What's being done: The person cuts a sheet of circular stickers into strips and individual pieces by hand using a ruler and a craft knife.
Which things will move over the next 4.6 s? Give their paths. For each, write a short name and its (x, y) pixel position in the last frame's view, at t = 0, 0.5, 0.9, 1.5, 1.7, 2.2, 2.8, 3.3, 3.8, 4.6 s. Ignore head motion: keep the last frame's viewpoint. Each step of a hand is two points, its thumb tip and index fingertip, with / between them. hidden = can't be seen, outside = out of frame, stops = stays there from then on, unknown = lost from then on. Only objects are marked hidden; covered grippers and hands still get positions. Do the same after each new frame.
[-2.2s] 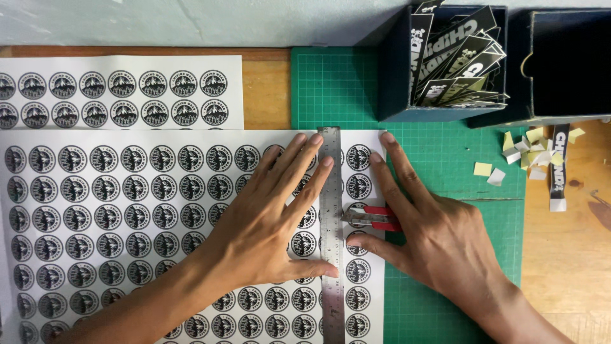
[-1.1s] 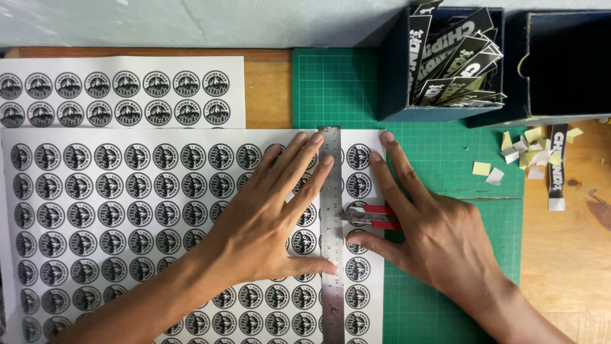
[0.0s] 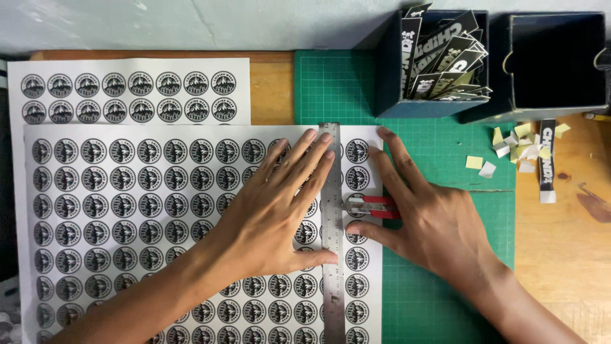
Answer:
red craft knife: (379, 206) (378, 208) (379, 208) (379, 210) (379, 211) (379, 211) (381, 212) (381, 297) (372, 294) (365, 291)
left hand: (341, 262)/(332, 152) (340, 255)/(338, 153) (342, 266)/(338, 160) (341, 280)/(337, 167) stops
right hand: (347, 230)/(373, 147) (347, 233)/(374, 150) (347, 234)/(374, 150) (347, 234)/(372, 152) (348, 235)/(373, 153) (349, 235)/(372, 154) (350, 237)/(372, 156) (354, 311)/(361, 236) (343, 317)/(358, 232) (336, 323)/(356, 230)

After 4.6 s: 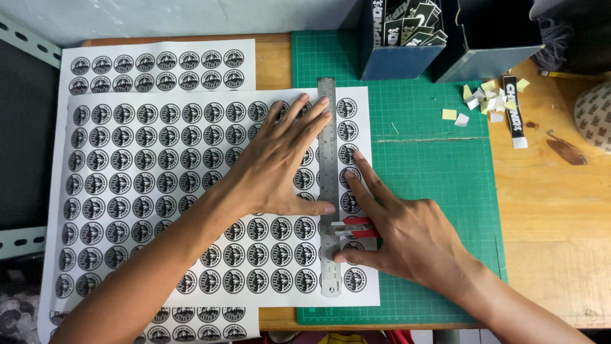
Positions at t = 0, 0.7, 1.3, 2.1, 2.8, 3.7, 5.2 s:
red craft knife: (359, 227) (358, 227) (376, 222) (362, 232) (360, 229) (420, 156) (384, 258)
right hand: (334, 261)/(348, 172) (334, 259)/(348, 173) (379, 228)/(351, 174) (334, 259)/(339, 185) (335, 259)/(338, 185) (398, 152)/(394, 130) (361, 297)/(365, 213)

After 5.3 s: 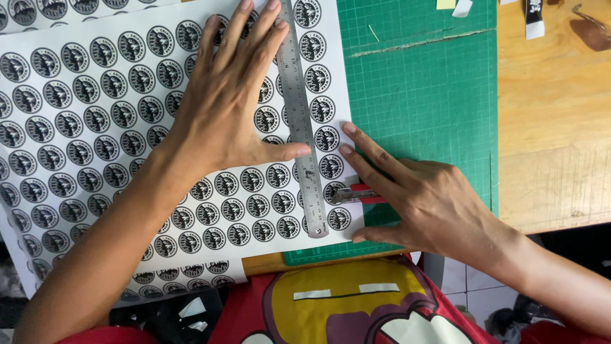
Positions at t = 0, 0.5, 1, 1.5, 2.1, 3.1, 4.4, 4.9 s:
red craft knife: (366, 193) (365, 193) (365, 193) (366, 192) (367, 192) (342, 68) (340, 50) (340, 53)
left hand: (312, 157)/(281, 24) (312, 155)/(279, 24) (311, 155)/(281, 25) (312, 154)/(282, 25) (312, 155)/(282, 23) (312, 154)/(277, 8) (313, 164)/(278, 22) (313, 172)/(278, 24)
right hand: (345, 237)/(341, 148) (345, 234)/(341, 146) (346, 235)/(342, 146) (346, 234)/(342, 147) (345, 235)/(343, 145) (321, 90)/(324, 1) (315, 79)/outside (314, 79)/outside

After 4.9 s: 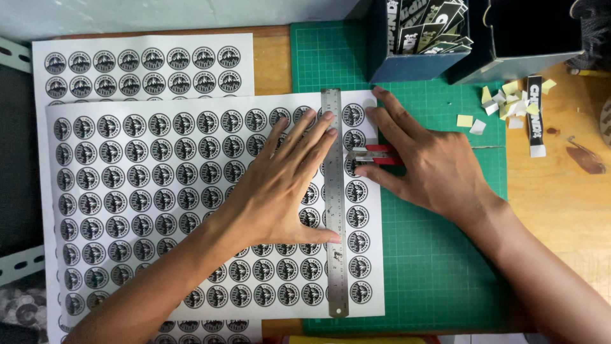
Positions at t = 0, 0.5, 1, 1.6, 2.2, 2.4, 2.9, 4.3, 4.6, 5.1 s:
steel ruler: (335, 202) (334, 201) (334, 200) (333, 197) (333, 194) (332, 193) (331, 200) (331, 218) stops
red craft knife: (379, 155) (379, 155) (377, 155) (379, 155) (378, 156) (376, 157) (373, 326) (349, 320) (352, 343) outside
right hand: (355, 171)/(370, 109) (356, 171)/(372, 110) (356, 171)/(371, 108) (355, 172)/(371, 108) (354, 174)/(370, 109) (352, 173)/(369, 110) (356, 336)/(360, 279) (348, 334)/(338, 293) outside/(337, 309) (352, 341)/(343, 322)

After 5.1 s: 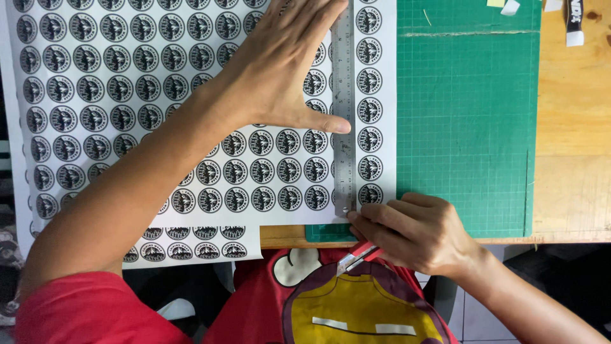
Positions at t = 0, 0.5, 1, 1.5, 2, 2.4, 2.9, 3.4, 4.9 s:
steel ruler: (344, 100) (346, 86) (347, 87) (349, 87) (350, 87) (351, 87) (352, 86) (351, 87) (349, 94)
right hand: (364, 235)/(354, 219) (374, 250)/(354, 216) (373, 241)/(355, 216) (376, 239)/(353, 214) (375, 238)/(354, 213) (376, 233)/(356, 212) (375, 236)/(356, 214) (374, 229)/(357, 214) (382, 238)/(361, 207)

